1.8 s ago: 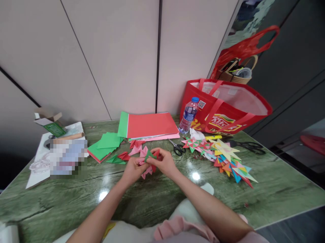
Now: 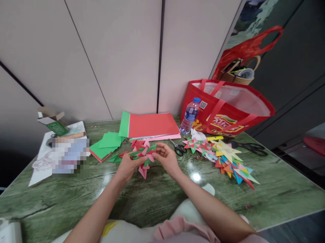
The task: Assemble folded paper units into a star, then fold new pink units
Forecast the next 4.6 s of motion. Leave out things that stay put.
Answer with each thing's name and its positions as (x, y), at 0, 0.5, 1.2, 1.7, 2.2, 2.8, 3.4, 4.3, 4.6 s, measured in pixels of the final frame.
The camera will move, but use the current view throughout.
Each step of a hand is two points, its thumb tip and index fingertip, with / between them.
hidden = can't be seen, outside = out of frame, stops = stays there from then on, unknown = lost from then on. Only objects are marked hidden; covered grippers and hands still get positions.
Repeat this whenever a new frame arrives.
pink, green and red origami star: (145, 153) (144, 155) (144, 156) (146, 156) (145, 156) (146, 157) (148, 160) stops
left hand: (149, 158)/(148, 152) (149, 159)/(151, 154) (149, 159)/(152, 155) (150, 161)/(152, 156) (151, 160)/(153, 157) (152, 161)/(152, 162) (153, 160)/(149, 166) (151, 160)/(147, 167) (153, 160)/(146, 167)
right hand: (152, 155)/(155, 146) (152, 156)/(154, 151) (152, 157)/(150, 157) (152, 157)/(151, 159) (151, 158)/(151, 160) (151, 157)/(152, 159) stops

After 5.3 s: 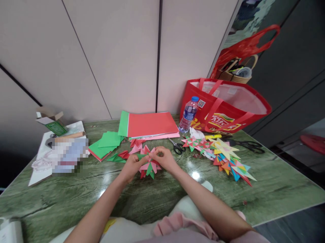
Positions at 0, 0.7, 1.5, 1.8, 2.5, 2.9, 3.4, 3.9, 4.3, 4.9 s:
pink, green and red origami star: (149, 163) (147, 158) (148, 158) (147, 153) stops
left hand: (151, 157)/(140, 168) (148, 154)/(148, 158) (150, 157)/(146, 159) (149, 158)/(147, 153) (147, 157)/(147, 151) (147, 157)/(146, 152) (147, 157)/(147, 151) (147, 157)/(146, 151) (148, 157)/(146, 151) (147, 157)/(147, 155)
right hand: (149, 154)/(153, 158) (150, 158)/(148, 150) (150, 159)/(153, 148) (152, 155)/(158, 146) (153, 155)/(152, 157) (152, 155)/(150, 157) (151, 155)/(150, 155) (152, 152)/(152, 151) (150, 156)/(148, 154) (150, 155)/(149, 155)

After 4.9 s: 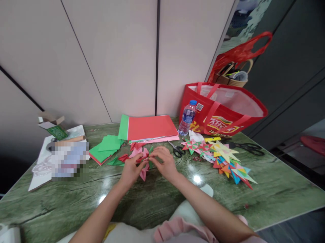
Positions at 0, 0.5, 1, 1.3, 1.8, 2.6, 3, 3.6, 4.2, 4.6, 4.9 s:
right hand: (150, 159)/(149, 158) (149, 159)/(152, 159) (149, 158)/(150, 158) (150, 159)/(148, 158) (149, 158)/(148, 159) (151, 157)/(156, 149) (149, 159)/(154, 149) (149, 159)/(153, 147) (153, 155)/(155, 147) (152, 156)/(156, 147) (151, 159)/(151, 155)

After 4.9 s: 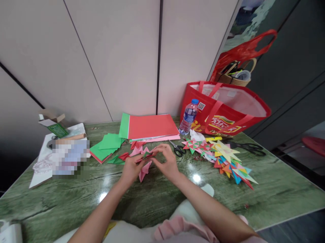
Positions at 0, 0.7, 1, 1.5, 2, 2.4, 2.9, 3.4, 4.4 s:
left hand: (149, 159)/(151, 155) (148, 160)/(150, 160) (149, 159)/(151, 159) (151, 160)/(151, 163) (150, 159)/(150, 165) (151, 161)/(151, 165) (153, 162)/(150, 171) (153, 161)/(151, 167) (150, 159)/(149, 161)
right hand: (152, 157)/(152, 153) (150, 158)/(148, 158) (152, 156)/(152, 156) (150, 158)/(148, 155) (151, 158)/(148, 157) (151, 156)/(152, 158) (150, 159)/(155, 148) (153, 156)/(154, 148) (153, 155)/(156, 145)

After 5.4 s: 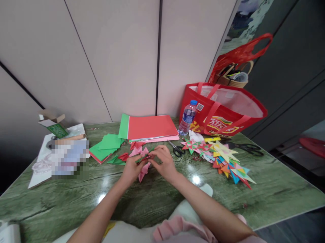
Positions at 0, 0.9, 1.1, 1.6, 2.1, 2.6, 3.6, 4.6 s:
left hand: (149, 161)/(151, 158) (148, 160)/(150, 159) (149, 162)/(150, 162) (149, 161)/(149, 161) (149, 160)/(150, 162) (149, 159)/(148, 163) (152, 162)/(149, 167) (147, 157)/(142, 162)
right hand: (149, 160)/(147, 155) (150, 158)/(148, 158) (149, 159)/(148, 158) (150, 157)/(150, 157) (148, 159)/(147, 158) (149, 158)/(149, 158) (150, 158)/(156, 148) (153, 154)/(155, 145)

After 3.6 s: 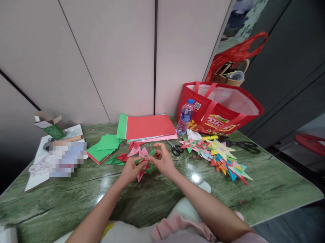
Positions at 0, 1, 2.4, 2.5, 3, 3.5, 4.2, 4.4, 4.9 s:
pink, green and red origami star: (148, 160) (141, 154) (143, 158) (143, 158) (143, 157) (143, 156) (144, 158) stops
left hand: (150, 162)/(147, 167) (145, 156)/(140, 162) (145, 162)/(148, 159) (145, 161)/(148, 159) (148, 161)/(149, 160) (147, 161)/(147, 163) (149, 162)/(149, 164) stops
right hand: (148, 157)/(154, 148) (151, 154)/(153, 145) (145, 161)/(145, 161) (145, 161)/(145, 161) (148, 157)/(148, 158) (147, 158)/(145, 158) (147, 158)/(149, 160) (146, 159)/(153, 157) (148, 158)/(151, 153)

